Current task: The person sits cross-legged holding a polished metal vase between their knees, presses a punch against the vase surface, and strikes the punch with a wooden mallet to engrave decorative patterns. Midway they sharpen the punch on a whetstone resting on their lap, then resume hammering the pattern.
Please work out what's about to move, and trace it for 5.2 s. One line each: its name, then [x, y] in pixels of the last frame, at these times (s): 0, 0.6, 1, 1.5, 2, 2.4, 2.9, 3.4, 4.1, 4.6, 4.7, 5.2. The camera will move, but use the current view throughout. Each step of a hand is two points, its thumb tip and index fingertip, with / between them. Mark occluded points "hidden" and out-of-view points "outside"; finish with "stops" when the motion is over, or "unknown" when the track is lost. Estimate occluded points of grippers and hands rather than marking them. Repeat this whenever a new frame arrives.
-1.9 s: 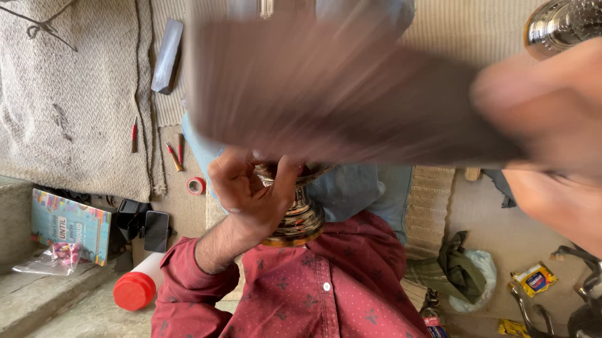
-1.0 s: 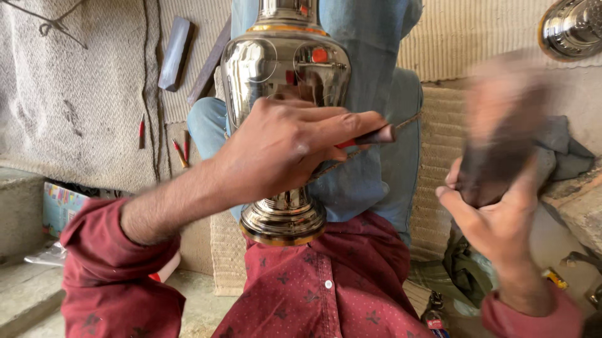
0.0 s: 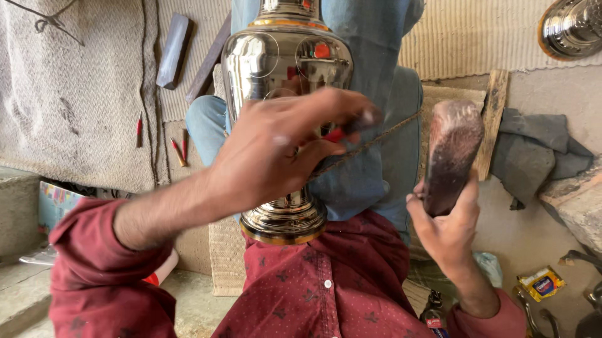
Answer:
dark wooden mallet: [451, 158] [420, 132] [453, 138] [515, 184] [504, 223] [417, 189] [411, 201] [452, 217] [450, 190] [475, 237] [428, 219] [516, 251]
red-banded metal punch: [346, 130] [313, 139] [358, 131] [377, 155] [373, 174] [376, 172] [370, 184] [377, 150] [372, 163] [366, 194] [363, 197] [375, 183]
left hand: [340, 146]/[369, 113] [324, 141]/[318, 115] [342, 148]/[368, 112] [341, 154]/[396, 138] [347, 185]/[404, 169] [348, 176]/[400, 167] [346, 185]/[390, 195] [356, 163]/[403, 146] [344, 181]/[402, 160] [338, 193]/[397, 207] [339, 193]/[403, 204] [344, 186]/[407, 193]
right hand: [419, 193]/[465, 159] [479, 155]/[487, 102] [465, 180]/[496, 137] [438, 200]/[498, 181] [414, 209]/[482, 206] [391, 210]/[438, 189] [390, 210]/[447, 207] [399, 206]/[451, 197] [423, 214]/[480, 212] [407, 214]/[459, 218] [407, 211]/[444, 216] [426, 210]/[505, 229]

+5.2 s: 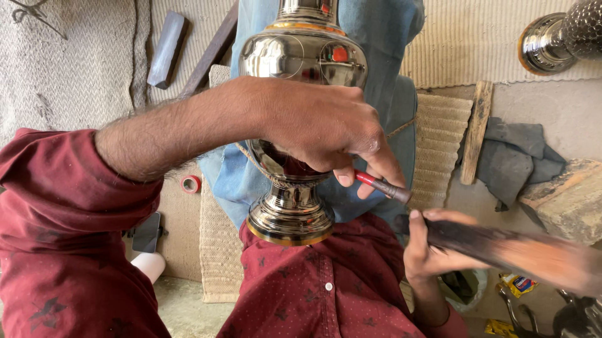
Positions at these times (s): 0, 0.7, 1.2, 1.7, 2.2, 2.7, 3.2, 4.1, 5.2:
dark wooden mallet: [503, 250] [546, 189] [437, 134] [430, 97] [407, 141] [475, 113] [477, 88] [389, 126] [579, 195]
red-banded metal punch: [380, 185] [381, 144] [359, 139] [317, 137] [309, 146] [351, 111] [351, 112] hidden [379, 123]
left hand: [350, 188]/[411, 194] [355, 158]/[397, 121] [336, 147]/[371, 116] [316, 144]/[314, 124] [315, 140]/[302, 113] [337, 130]/[362, 78] [330, 134]/[359, 82] [304, 164]/[250, 142] [336, 134]/[407, 96]
right hand: [418, 213]/[493, 229] [479, 185]/[581, 176] [463, 168]/[501, 119] [504, 177]/[473, 107] [505, 184]/[476, 109] [470, 165]/[528, 109] [483, 153]/[522, 82] [542, 150]/[411, 97] [491, 186]/[601, 160]

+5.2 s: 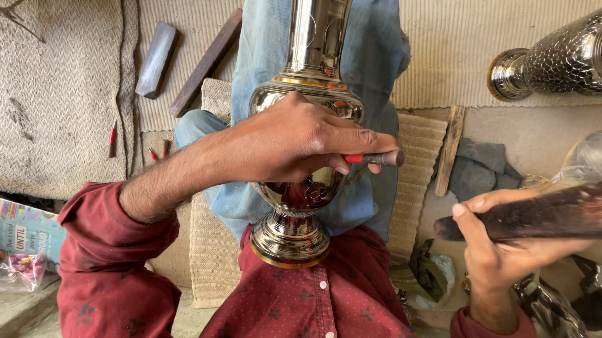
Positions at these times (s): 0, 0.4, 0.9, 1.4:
dark wooden mallet: [531, 216] [471, 106] [413, 78] [442, 146]
red-banded metal punch: [372, 159] [325, 132] [290, 140] [358, 150]
left hand: [332, 163]/[397, 141] [322, 147]/[328, 114] [311, 147]/[276, 125] [337, 161]/[374, 126]
right hand: [462, 203]/[549, 189] [488, 177]/[517, 116] [500, 143]/[458, 73] [483, 193]/[522, 143]

